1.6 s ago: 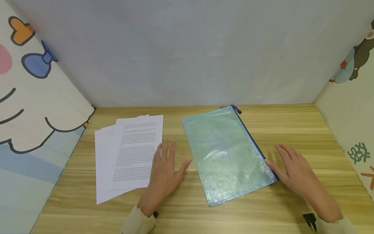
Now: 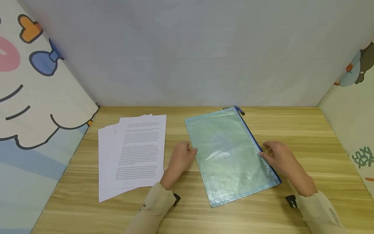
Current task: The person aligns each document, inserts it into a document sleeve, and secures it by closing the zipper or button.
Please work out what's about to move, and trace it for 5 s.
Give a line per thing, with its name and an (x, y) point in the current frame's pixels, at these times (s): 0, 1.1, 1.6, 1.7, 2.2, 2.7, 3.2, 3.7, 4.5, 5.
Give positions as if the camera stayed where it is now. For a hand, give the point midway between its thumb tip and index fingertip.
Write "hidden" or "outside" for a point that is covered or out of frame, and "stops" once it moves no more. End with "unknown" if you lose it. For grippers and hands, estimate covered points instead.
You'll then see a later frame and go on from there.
translucent green zipper document sleeve: (231, 155) (231, 155) (231, 155) (231, 155) (232, 158) (232, 162) (228, 166) stops
left hand: (191, 149) (193, 147) (193, 145) (193, 145) (194, 145) (194, 147) (192, 151) (191, 151) (196, 142) (201, 139)
right hand: (254, 149) (254, 150) (255, 152) (255, 152) (257, 158) (258, 165) (256, 173) (256, 173) (254, 153) (253, 143)

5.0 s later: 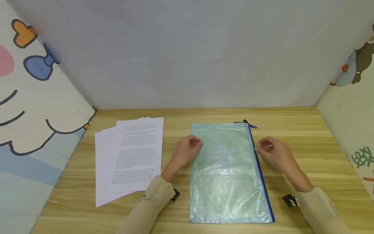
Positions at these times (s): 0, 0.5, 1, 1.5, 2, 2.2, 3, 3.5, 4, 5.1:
translucent green zipper document sleeve: (226, 170) (226, 170) (226, 170) (226, 170) (226, 170) (226, 170) (223, 174) (222, 176) (220, 177) (219, 178)
left hand: (199, 141) (204, 139) (209, 137) (214, 136) (217, 136) (218, 136) (223, 127) (226, 124) stops
right hand: (251, 144) (248, 138) (245, 131) (242, 128) (241, 127) (241, 127) (237, 126) (234, 128) (232, 129) (236, 128)

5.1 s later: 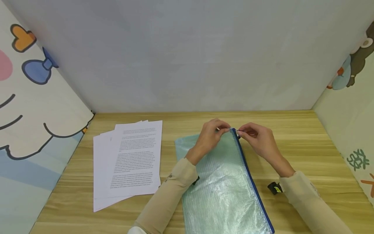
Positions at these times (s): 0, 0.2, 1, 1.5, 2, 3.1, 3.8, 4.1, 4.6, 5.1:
left hand: (225, 128) (225, 128) (225, 128) (225, 127) (225, 127) (218, 119) (216, 118) (215, 117) (212, 117) (210, 116)
right hand: (234, 131) (235, 132) (235, 134) (236, 136) (236, 137) (240, 145) (244, 153) (245, 156) (248, 161) (253, 168)

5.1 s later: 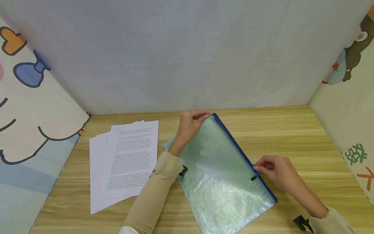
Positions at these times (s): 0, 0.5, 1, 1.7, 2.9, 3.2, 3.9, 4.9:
left hand: (206, 114) (204, 114) (201, 113) (197, 112) (203, 115) (205, 116) (210, 119) (213, 119)
right hand: (249, 165) (254, 173) (262, 183) (269, 193) (260, 171) (255, 163) (243, 153) (237, 150)

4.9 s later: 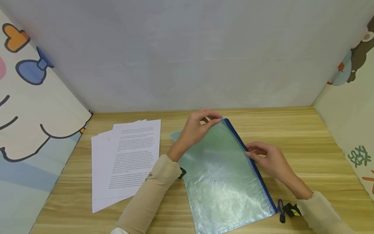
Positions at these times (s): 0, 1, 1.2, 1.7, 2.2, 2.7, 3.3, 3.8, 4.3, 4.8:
translucent green zipper document sleeve: (221, 175) (225, 171) (227, 171) (228, 169) (229, 166) (228, 163) (218, 165) (211, 167) (209, 170) (207, 169)
left hand: (217, 119) (188, 120) (183, 124) (185, 138) (188, 148) (188, 144) (181, 143) (177, 144) (175, 147) (173, 147)
right hand: (240, 150) (251, 153) (252, 154) (255, 154) (255, 153) (255, 151) (246, 152) (239, 153) (235, 154) (233, 153)

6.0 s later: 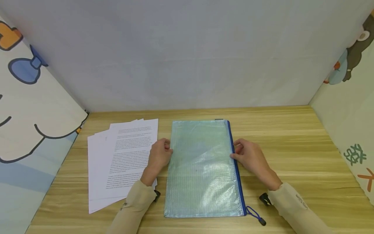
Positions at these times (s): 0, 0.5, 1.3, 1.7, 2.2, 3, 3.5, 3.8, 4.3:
left hand: (170, 144) (171, 143) (157, 144) (150, 146) (141, 147) (125, 152) (115, 155) (111, 158) (108, 160)
right hand: (228, 148) (224, 145) (208, 143) (200, 146) (188, 147) (171, 150) (164, 153) (162, 155) (157, 161)

